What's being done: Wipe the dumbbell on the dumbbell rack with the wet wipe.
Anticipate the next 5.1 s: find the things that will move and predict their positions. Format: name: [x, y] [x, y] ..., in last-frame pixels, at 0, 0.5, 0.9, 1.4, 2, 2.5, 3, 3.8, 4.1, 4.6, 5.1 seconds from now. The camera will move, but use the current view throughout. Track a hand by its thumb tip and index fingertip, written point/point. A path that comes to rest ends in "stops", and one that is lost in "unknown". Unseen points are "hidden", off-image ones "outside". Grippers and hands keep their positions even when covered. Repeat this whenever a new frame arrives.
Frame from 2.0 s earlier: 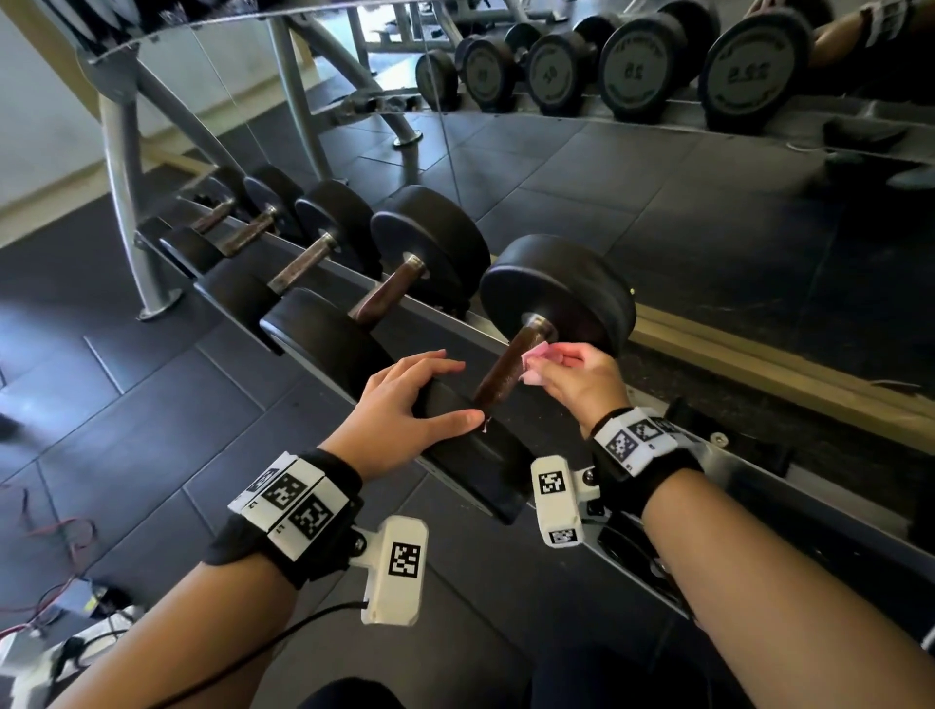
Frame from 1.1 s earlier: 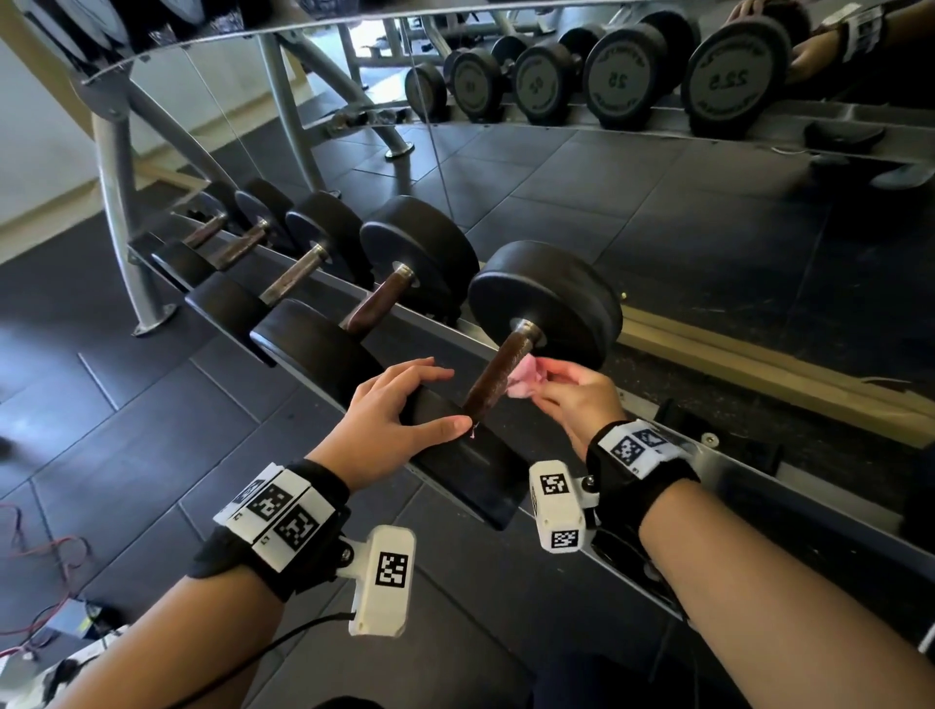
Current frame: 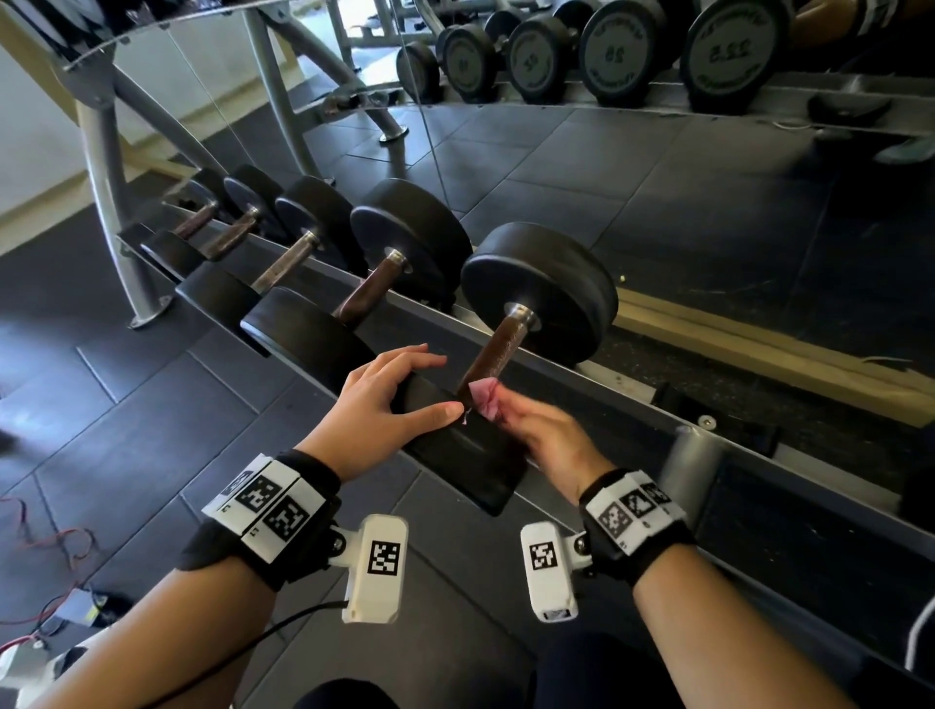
pink wet wipe: [486, 398] [489, 389] [487, 380] [461, 362] [473, 375] [479, 364] [387, 289] [348, 263] [349, 271] [345, 291] [347, 295]
left hand: [455, 410]/[445, 358] [459, 410]/[446, 357] [457, 409]/[443, 357] [457, 407]/[439, 352] [457, 411]/[428, 345] [447, 414]/[438, 352] [292, 313]/[282, 278] stops
right hand: [503, 411]/[477, 391] [505, 397]/[485, 376] [495, 393]/[472, 373] [521, 381]/[450, 368] [496, 377]/[442, 375] [487, 368]/[446, 363] [392, 281]/[375, 282] [348, 255]/[357, 256] [353, 270]/[350, 264] [363, 290]/[335, 286] [363, 305]/[344, 299]

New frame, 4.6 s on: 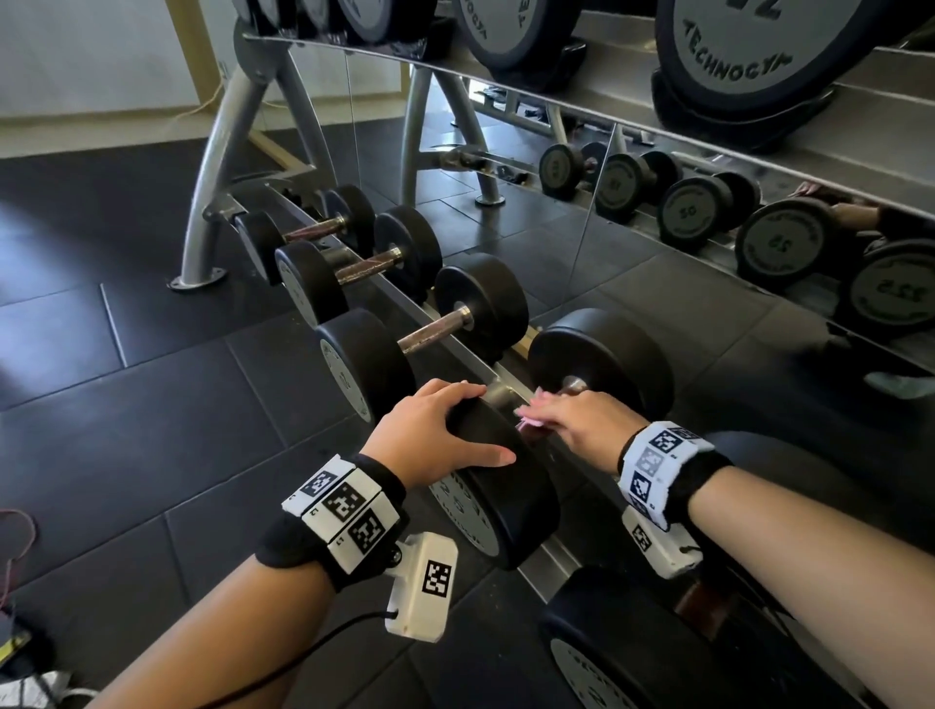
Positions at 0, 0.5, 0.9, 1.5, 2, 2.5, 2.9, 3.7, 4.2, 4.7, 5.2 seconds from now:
pink wet wipe: [530, 415] [523, 416] [541, 399] [519, 424] [522, 423] [532, 418] [529, 420] [522, 424] [527, 423] [532, 422] [599, 424]
right hand: [555, 425]/[517, 403] [545, 439]/[512, 414] [563, 422]/[522, 402] [538, 462]/[500, 418] [576, 473]/[508, 421] [563, 456]/[519, 397] [563, 460]/[513, 409] [522, 442]/[503, 425] [521, 455]/[496, 428] [556, 449]/[517, 405] [595, 449]/[571, 422]

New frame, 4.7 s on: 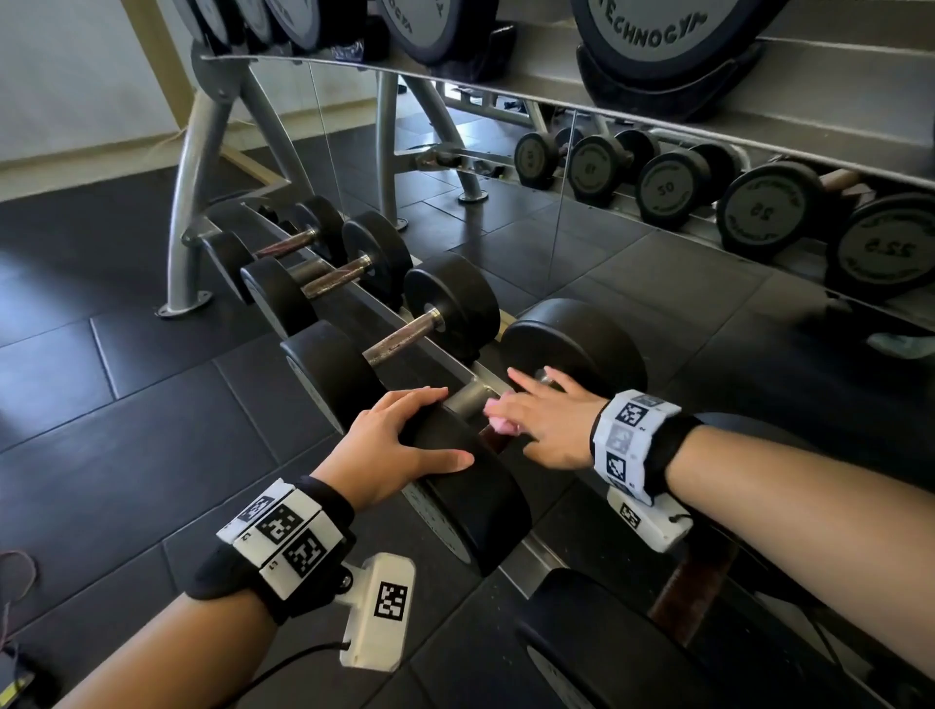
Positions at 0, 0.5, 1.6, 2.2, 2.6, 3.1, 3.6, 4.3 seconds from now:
pink wet wipe: [503, 421] [568, 417] [539, 413] [524, 429] [525, 432] [517, 382] [503, 394] [442, 383]
left hand: [468, 457]/[446, 388] [467, 457]/[445, 387] [466, 459]/[444, 389] [465, 460]/[446, 389] [464, 459]/[444, 388] [464, 458]/[448, 391] [439, 460]/[444, 388] [375, 363]/[381, 331]
right hand: [528, 446]/[487, 405] [566, 444]/[540, 417] [540, 429]/[538, 403] [541, 459]/[513, 435] [546, 451]/[515, 427] [530, 373]/[515, 370] [506, 412]/[496, 394] [447, 375]/[439, 380]

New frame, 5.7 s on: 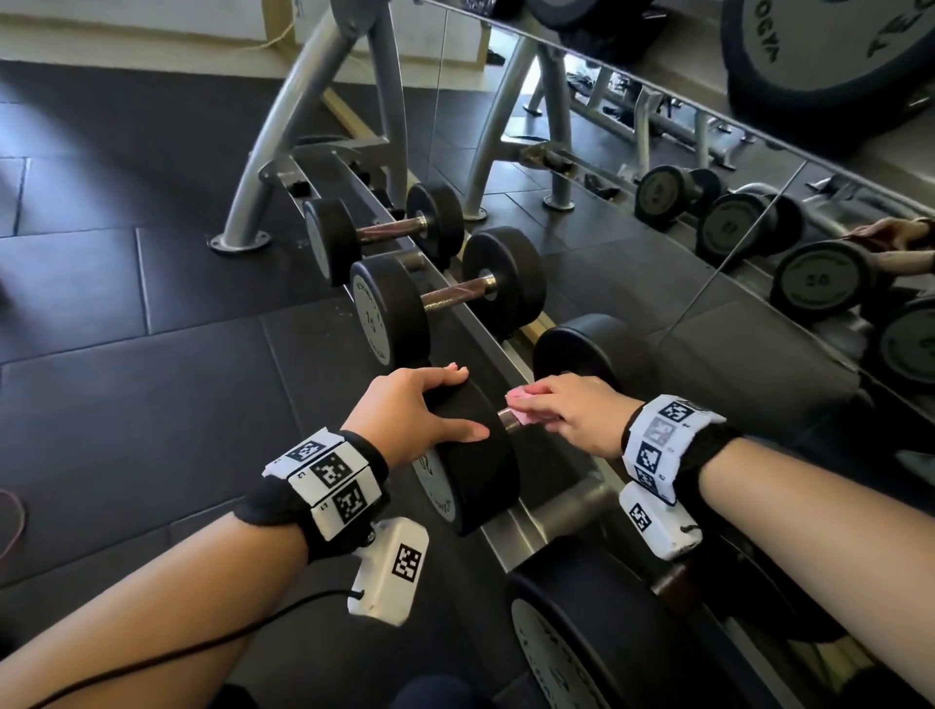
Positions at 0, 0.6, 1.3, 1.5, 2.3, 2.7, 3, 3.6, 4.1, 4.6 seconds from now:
pink wet wipe: [523, 405] [524, 403] [558, 391] [511, 409] [559, 404] [558, 404] [515, 434] [543, 418] [517, 378] [505, 420]
right hand: [545, 423]/[506, 397] [564, 442]/[514, 401] [585, 435]/[540, 388] [563, 469]/[500, 410] [562, 423]/[544, 389] [557, 427]/[537, 411] [533, 450]/[502, 439] [551, 428]/[528, 415] [522, 372]/[512, 364] [516, 421]/[489, 405]

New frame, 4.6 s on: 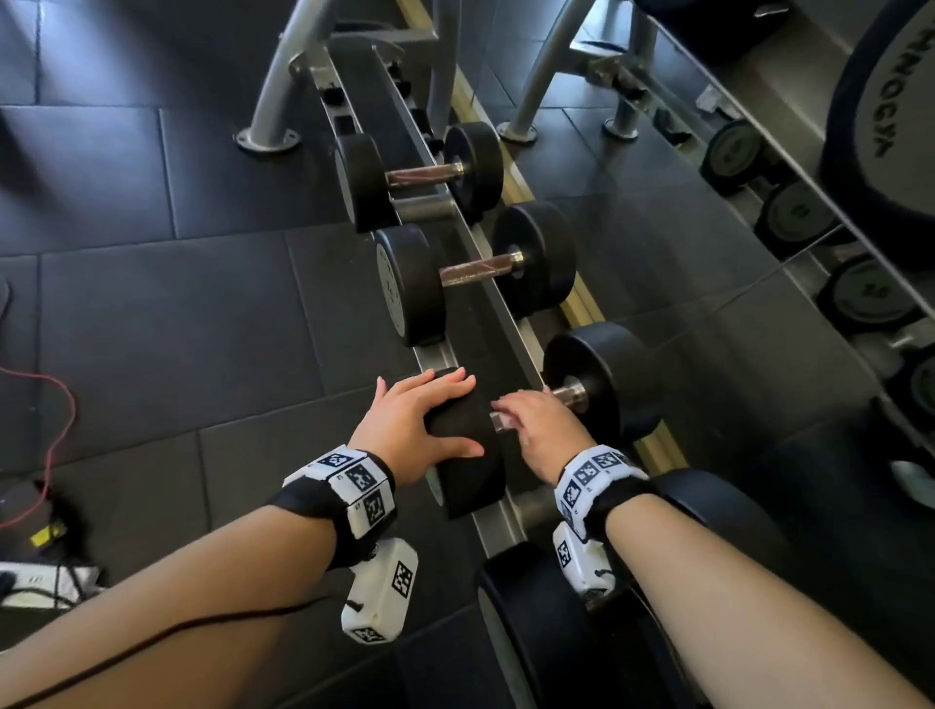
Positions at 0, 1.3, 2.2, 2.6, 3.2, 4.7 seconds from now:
pink wet wipe: [504, 420] [552, 418] [554, 423] [563, 406] stops
right hand: [514, 425]/[492, 402] [547, 410]/[539, 398] [558, 416]/[565, 421] [546, 404]/[561, 398] [556, 410]/[562, 404] [562, 395]/[559, 407]

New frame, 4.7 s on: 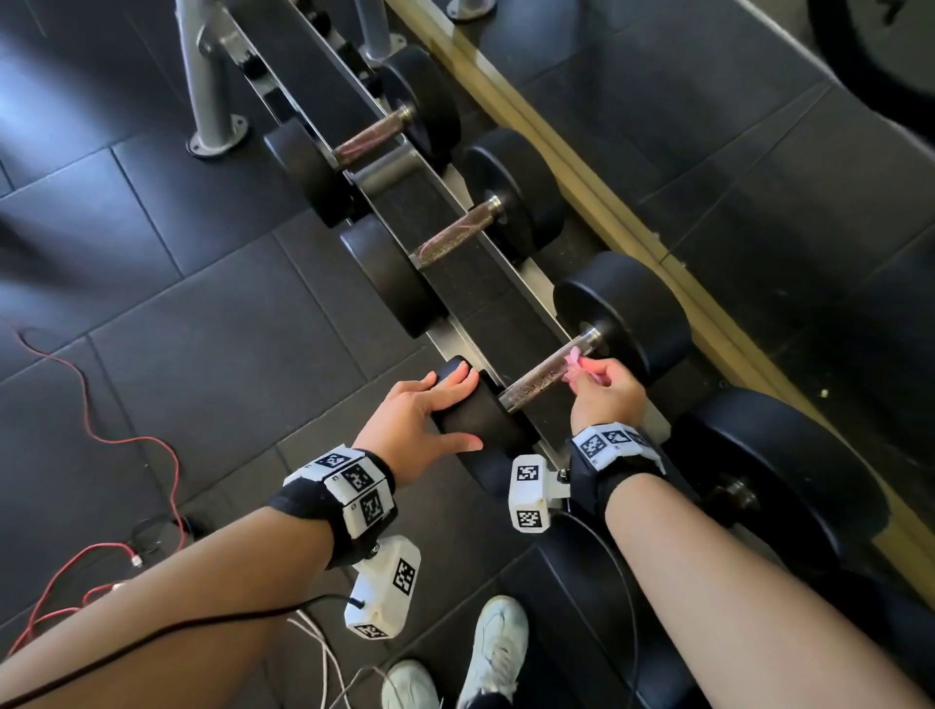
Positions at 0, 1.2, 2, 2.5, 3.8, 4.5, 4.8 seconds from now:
pink wet wipe: [576, 364] [506, 262] [482, 212] [476, 211] [466, 221] [438, 199] [451, 211]
left hand: [479, 442]/[475, 368] [376, 248]/[371, 201] [376, 241]/[379, 208] stops
right hand: [574, 352]/[572, 368] [502, 266]/[504, 259] [463, 219]/[476, 217] [478, 205]/[473, 212] [456, 215]/[455, 221] [446, 203]/[438, 203] [455, 236]/[433, 209]

